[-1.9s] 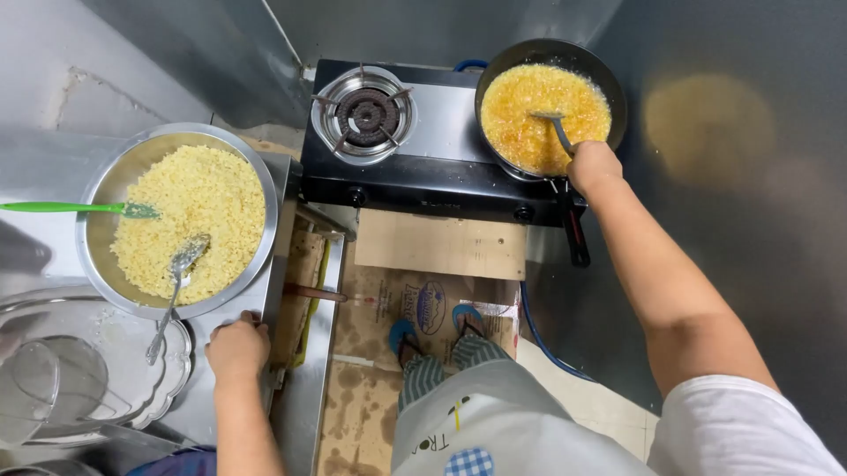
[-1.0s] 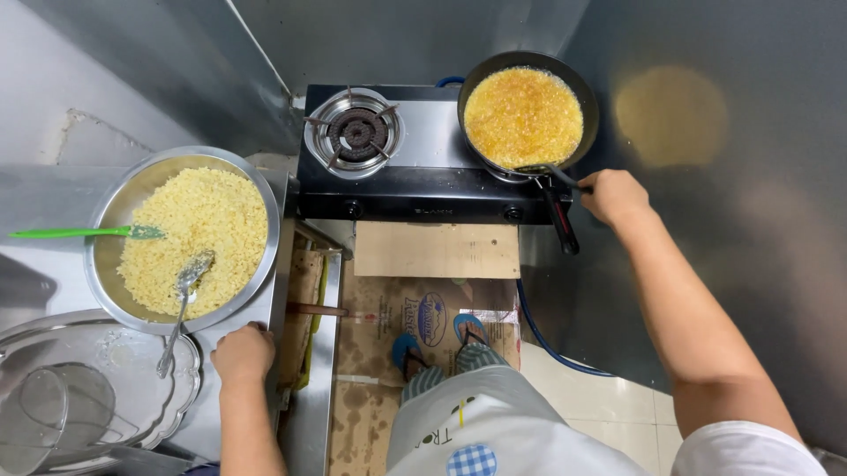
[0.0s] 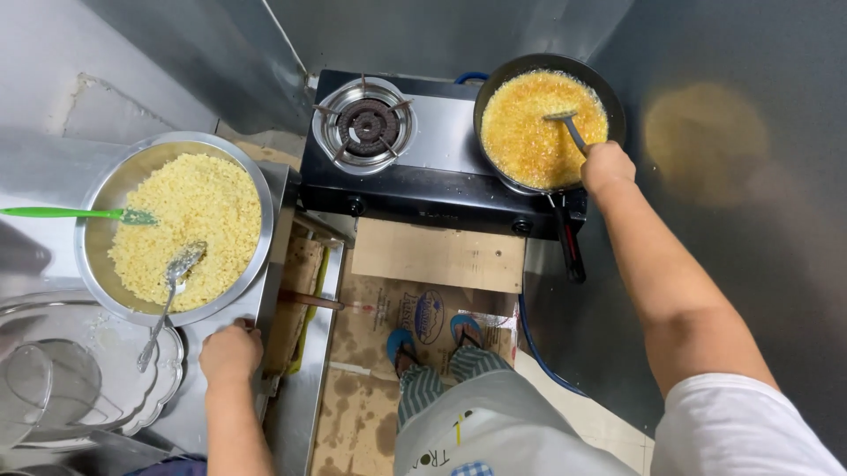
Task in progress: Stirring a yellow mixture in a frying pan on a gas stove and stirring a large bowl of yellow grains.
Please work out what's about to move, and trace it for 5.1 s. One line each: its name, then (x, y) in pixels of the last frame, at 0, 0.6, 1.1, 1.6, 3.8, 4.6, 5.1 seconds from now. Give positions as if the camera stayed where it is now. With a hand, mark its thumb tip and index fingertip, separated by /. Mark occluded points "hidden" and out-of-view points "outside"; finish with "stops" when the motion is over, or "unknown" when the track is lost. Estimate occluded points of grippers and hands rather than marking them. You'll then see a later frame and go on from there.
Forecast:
dark gray slotted spatula: (573, 130) (575, 189) (580, 200) (547, 159) (588, 148) (553, 153) (560, 187)
left hand: (258, 332)/(241, 330) (260, 330)/(243, 329) (260, 331)/(243, 331) (258, 334)/(240, 333) (265, 312)/(265, 315) (252, 342)/(225, 328) (252, 338)/(228, 321)
right hand: (584, 159)/(583, 154) (591, 221)/(587, 206) (612, 232)/(609, 216) (563, 190)/(559, 177) (609, 177)/(625, 171) (564, 178)/(564, 171) (583, 211)/(580, 203)

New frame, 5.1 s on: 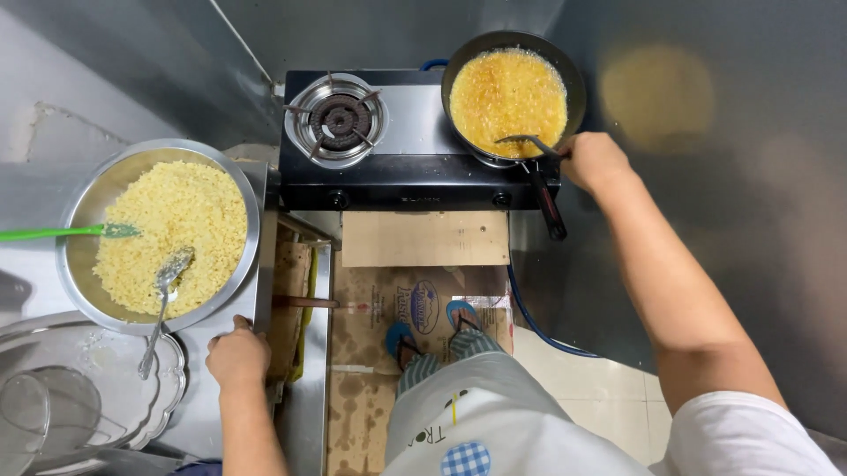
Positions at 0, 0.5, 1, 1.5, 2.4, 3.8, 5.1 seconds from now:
dark gray slotted spatula: (540, 144) (534, 150) (521, 101) (511, 99) (546, 155) (503, 111) (480, 126)
left hand: (260, 334)/(234, 322) (256, 335)/(240, 323) (256, 338)/(237, 324) (256, 336)/(236, 321) (260, 338)/(241, 315) (478, 142)/(478, 139) (447, 132)/(452, 136)
right hand: (565, 162)/(561, 156) (560, 177)/(550, 167) (547, 127)/(535, 123) (534, 124)/(522, 125) (575, 173)/(561, 166) (538, 221)/(557, 205) (538, 217)/(554, 203)

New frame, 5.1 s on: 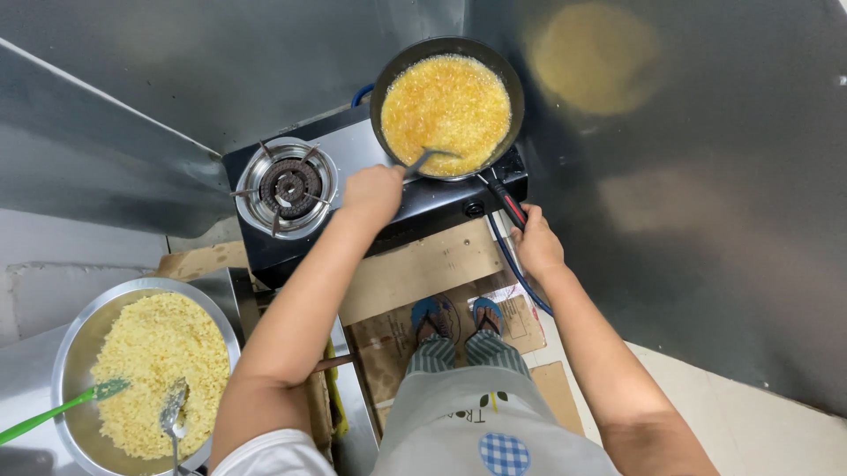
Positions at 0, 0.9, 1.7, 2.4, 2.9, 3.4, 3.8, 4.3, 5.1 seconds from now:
dark gray slotted spatula: (420, 161) (439, 120) (410, 144) (413, 172) (421, 133) (437, 106) (428, 144) (411, 160) (439, 125)
left hand: (388, 181)/(395, 180) (420, 151)/(422, 150) (397, 176)/(399, 175) (381, 191)/(389, 193) (400, 163)/(405, 161) (426, 138)/(424, 138) (410, 178)/(413, 181) (382, 175)/(386, 180) (421, 155)/(423, 158)

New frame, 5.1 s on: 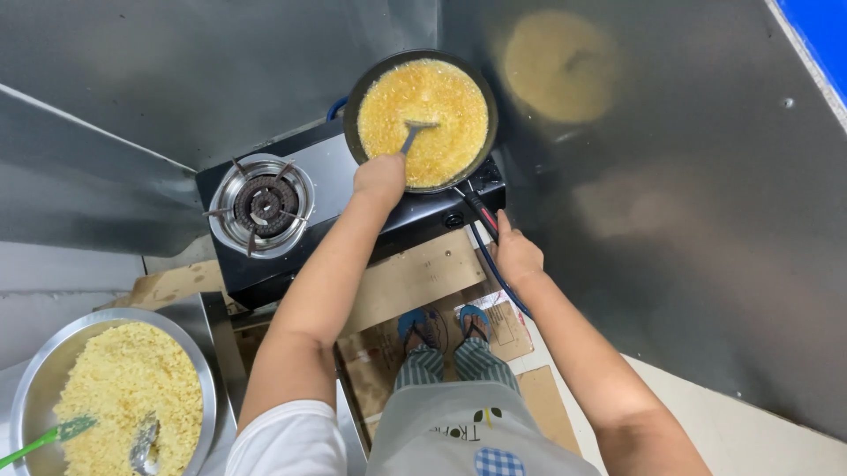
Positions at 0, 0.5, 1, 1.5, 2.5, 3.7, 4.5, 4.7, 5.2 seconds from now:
dark gray slotted spatula: (410, 138) (426, 125) (422, 175) (385, 177) (404, 119) (391, 187) (410, 119) (416, 120) (402, 168)
left hand: (394, 169)/(397, 171) (417, 159)/(416, 160) (403, 210)/(405, 208) (389, 209)/(408, 199) (400, 148)/(399, 145) (365, 207)/(376, 205) (402, 145)/(400, 143) (411, 150)/(409, 149) (390, 198)/(395, 199)

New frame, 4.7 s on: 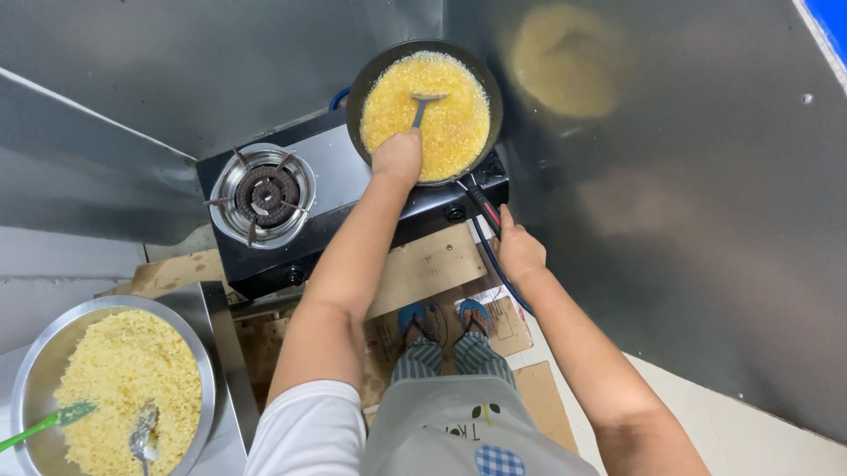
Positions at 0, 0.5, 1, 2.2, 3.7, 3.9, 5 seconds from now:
dark gray slotted spatula: (420, 112) (404, 161) hidden (409, 117) (371, 156) (393, 172) (406, 178)
left hand: (414, 143)/(412, 142) (392, 191)/(396, 192) (393, 187)/(406, 185) (408, 145)/(407, 143) (354, 182)/(358, 186) (370, 196)/(377, 198) (390, 221)/(388, 217)

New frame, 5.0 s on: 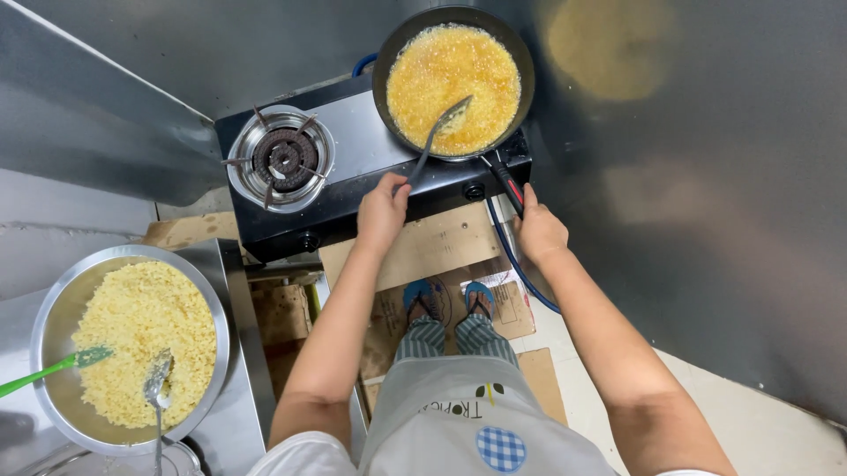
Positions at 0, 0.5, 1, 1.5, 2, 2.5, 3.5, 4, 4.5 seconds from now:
dark gray slotted spatula: (427, 145) (443, 143) (449, 87) (431, 122) (415, 136) (443, 145) (425, 110) (415, 140) (421, 149)
left hand: (408, 189)/(406, 185) (432, 178)/(432, 176) (437, 121)/(437, 119) (409, 154)/(413, 155) (387, 162)/(394, 157) (422, 182)/(427, 173) (405, 142)/(409, 140) (388, 163)/(395, 157) (396, 182)/(400, 172)

